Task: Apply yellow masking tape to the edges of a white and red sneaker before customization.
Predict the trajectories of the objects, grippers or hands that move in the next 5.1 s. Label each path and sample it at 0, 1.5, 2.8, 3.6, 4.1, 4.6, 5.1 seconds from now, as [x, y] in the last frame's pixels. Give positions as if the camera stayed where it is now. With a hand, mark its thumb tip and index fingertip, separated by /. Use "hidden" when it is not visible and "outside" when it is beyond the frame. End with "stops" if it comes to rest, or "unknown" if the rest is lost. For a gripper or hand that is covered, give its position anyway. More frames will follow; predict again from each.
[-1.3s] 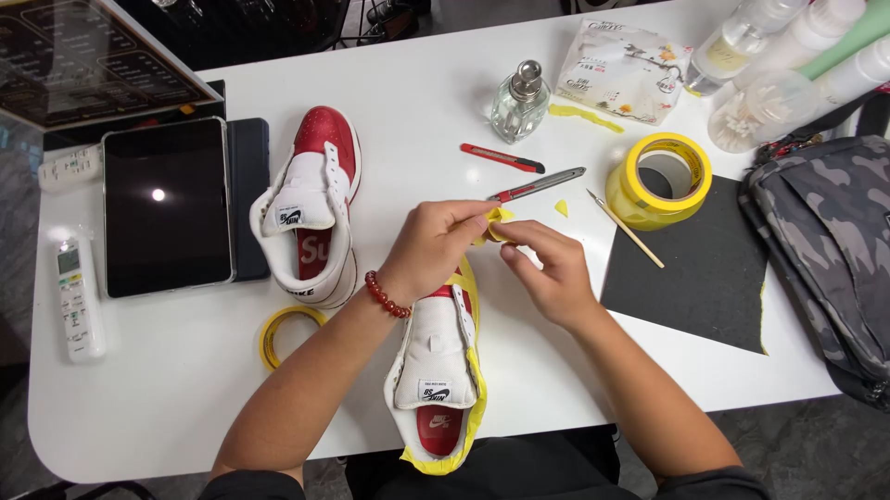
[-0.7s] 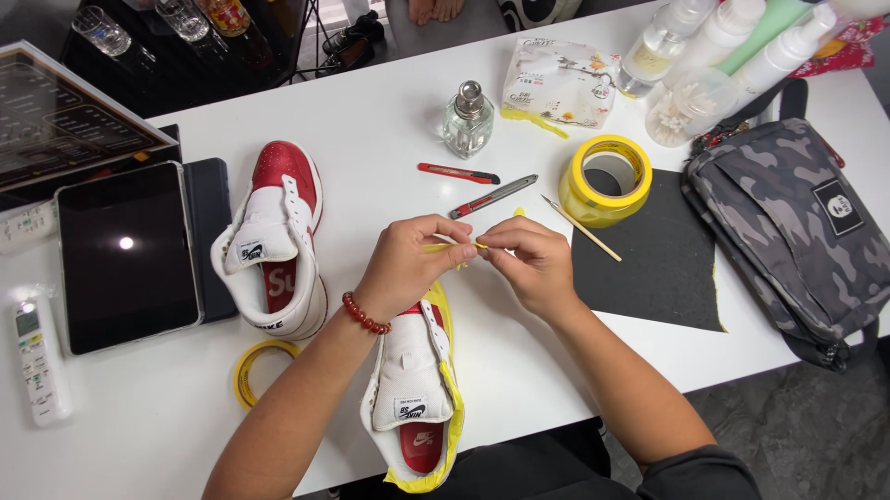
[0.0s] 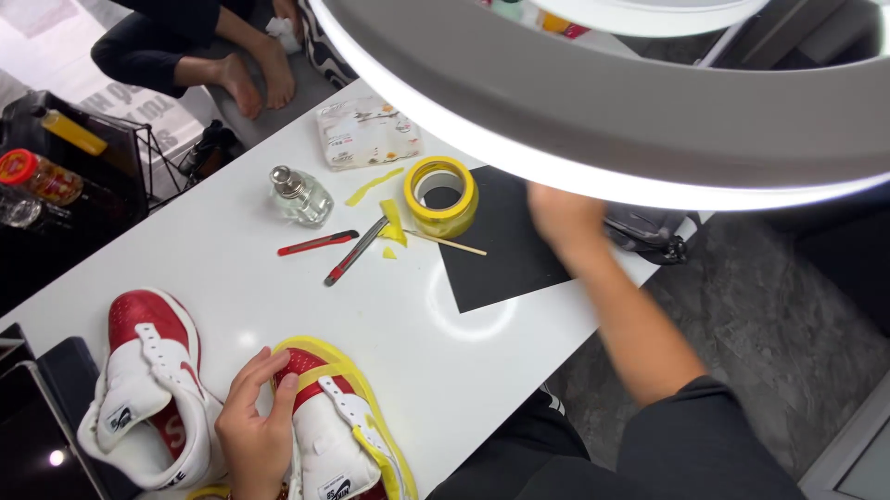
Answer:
white and red sneaker with yellow masking tape: [334, 424] [347, 436] [305, 462] stops
narrow roll of yellow masking tape: [209, 493] [209, 493] [335, 383] [332, 411] [340, 416] stops
gray camouflage bag: [640, 225] [614, 198] [571, 229] stops
left hand: [291, 377]/[286, 358] [299, 400]/[280, 368] [235, 447]/[264, 410] [242, 412]/[272, 399] [255, 397]/[282, 395] [262, 404]/[272, 399] [265, 405]/[282, 399]
right hand: [537, 167]/[541, 151] [616, 177]/[625, 171] [325, 372]/[312, 353] [304, 391]/[281, 380] [303, 392]/[285, 383] [309, 395]/[302, 384] [302, 395]/[293, 385]

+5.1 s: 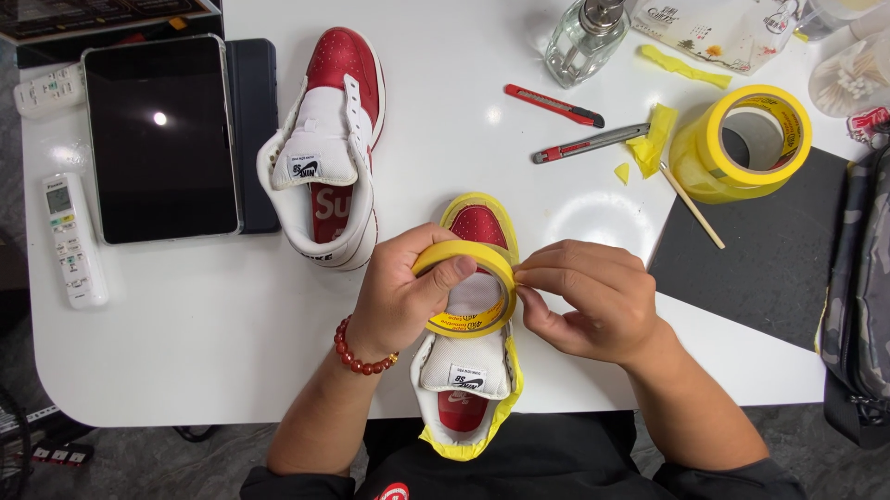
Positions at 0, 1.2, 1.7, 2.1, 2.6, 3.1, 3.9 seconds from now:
white and red sneaker with yellow masking tape: [467, 344] [467, 344] [467, 344] [467, 344] [467, 344] [473, 358] [550, 375]
narrow roll of yellow masking tape: [463, 289] [418, 380] [388, 450] [385, 462] [448, 468] outside outside
left hand: [469, 264]/[472, 260] [432, 369]/[444, 346] [391, 478]/[409, 420] [401, 496]/[387, 458] outside [445, 334]/[435, 278] [573, 386]/[557, 323]
right hand: [518, 285]/[523, 273] [517, 374]/[506, 357] [500, 498]/[478, 480] [511, 496]/[484, 495] [476, 491]/[465, 494] outside [648, 432]/[637, 397]

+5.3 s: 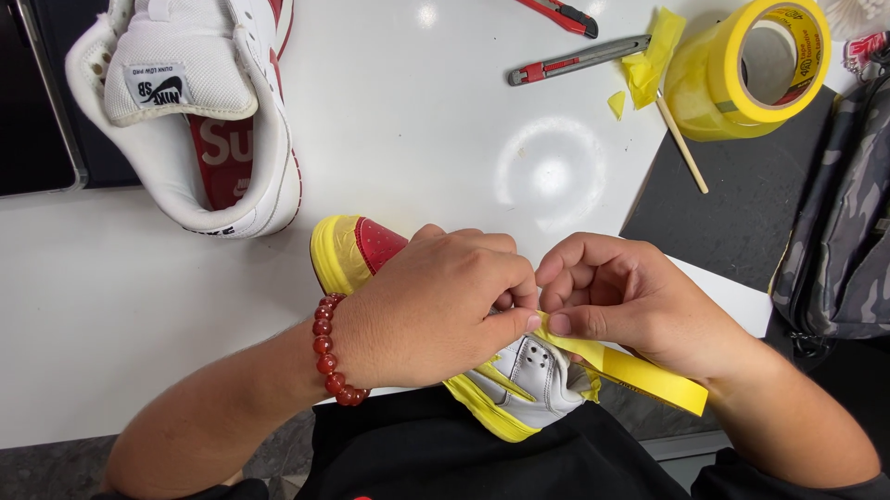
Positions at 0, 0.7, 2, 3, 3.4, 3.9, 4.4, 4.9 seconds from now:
narrow roll of yellow masking tape: [642, 378] [656, 380] [659, 383] [659, 387] [670, 402] [668, 413] [673, 414] [676, 413]
left hand: [533, 326]/[512, 325] [523, 322]/[509, 322] [515, 317]/[499, 327] [514, 333]/[493, 335] [513, 331]/[494, 335] [509, 326]/[495, 333] [507, 320]/[517, 313] [508, 318]/[517, 326]
right hand: [561, 326]/[540, 291] [544, 324]/[525, 302] [546, 337]/[529, 301] [543, 338]/[528, 305] [552, 348]/[531, 313] [566, 360]/[544, 324] [570, 364]/[549, 327] [568, 368]/[548, 322]

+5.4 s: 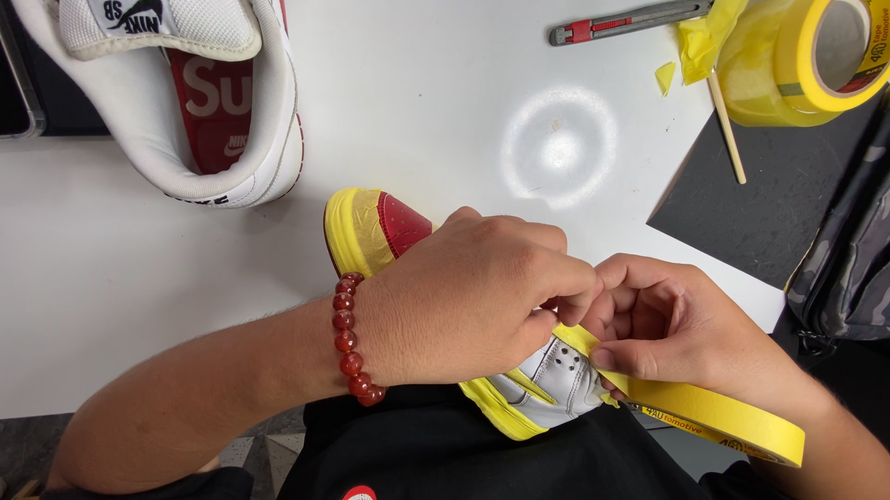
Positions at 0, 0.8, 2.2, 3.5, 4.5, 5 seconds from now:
white and red sneaker with yellow masking tape: [477, 329] [476, 330] [479, 325] [490, 312] stops
narrow roll of yellow masking tape: [713, 422] [714, 426] [696, 452] [707, 465] [686, 471] [660, 469]
left hand: [547, 324]/[554, 326] [555, 334]/[544, 340] [573, 359]/[554, 339] [581, 360]/[577, 351] [593, 355]/[577, 347] [596, 350]/[577, 341]
right hand: [596, 364]/[579, 321] [596, 372]/[572, 320] [600, 378]/[590, 358] [605, 375]/[606, 368] [601, 379]/[595, 359] [595, 374]/[594, 360]

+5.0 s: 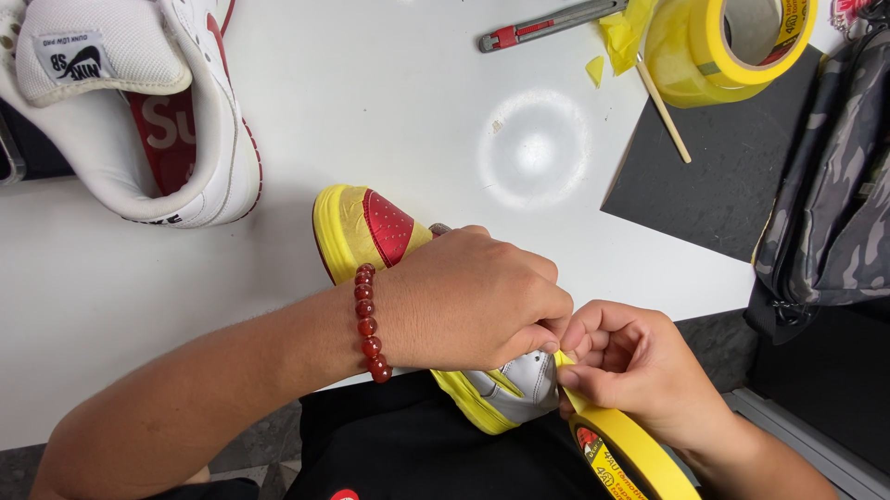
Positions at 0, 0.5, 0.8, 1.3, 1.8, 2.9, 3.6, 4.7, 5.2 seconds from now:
white and red sneaker with yellow masking tape: [448, 319] [451, 320] [441, 324] [438, 325] [434, 330] [435, 325] [430, 326] [429, 320] [437, 320]
narrow roll of yellow masking tape: [630, 458] [662, 452] [678, 451] [619, 448] [634, 450] [621, 448] [599, 447] [535, 421] [547, 420]
left hand: [548, 346]/[532, 340] [531, 365]/[536, 348] [532, 351]/[526, 333] [532, 342]/[521, 331] [551, 351]/[521, 343] [516, 325]/[520, 326] [533, 352]/[517, 330] [534, 342]/[521, 330] [538, 334]/[522, 319]
right hand: [562, 372]/[561, 359] [567, 369]/[560, 357] [567, 360]/[554, 346] [561, 356]/[559, 331] [561, 357]/[558, 341] [561, 355]/[569, 342] [555, 359]/[556, 343] [580, 374]/[584, 324] [554, 469]/[542, 453]

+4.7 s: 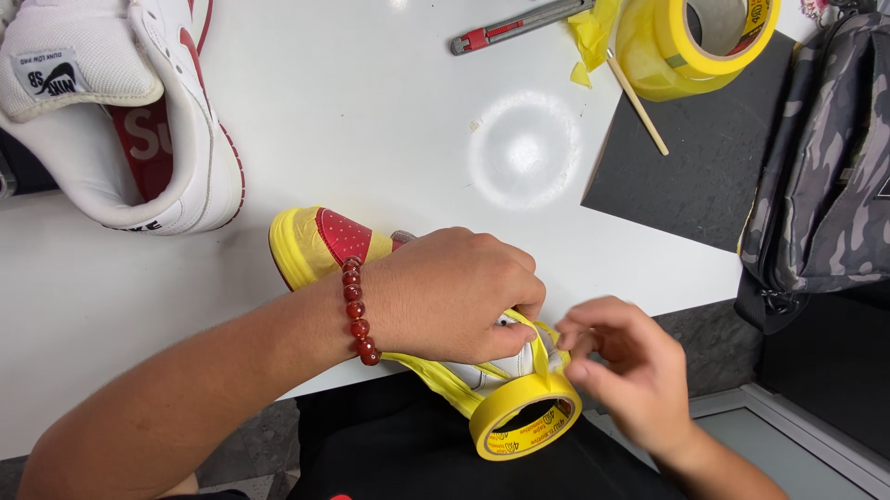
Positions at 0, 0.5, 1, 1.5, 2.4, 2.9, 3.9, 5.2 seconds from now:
narrow roll of yellow masking tape: [526, 417] [538, 416] [606, 400] [613, 400] [592, 392] [620, 400] [595, 428] [594, 437]
left hand: [520, 338]/[508, 326] [524, 330]/[509, 316] [526, 333]/[509, 317] [532, 331]/[513, 321] [517, 322]/[504, 332] [517, 323]/[506, 328] [533, 337]/[528, 336] [522, 324]/[485, 331]
right hand: [569, 368]/[572, 319] [547, 464]/[533, 449] [642, 387]/[601, 341] [597, 405]/[560, 350] [557, 349]/[561, 369] [559, 377]/[550, 373] [543, 362]/[543, 365] [541, 372]/[550, 377]

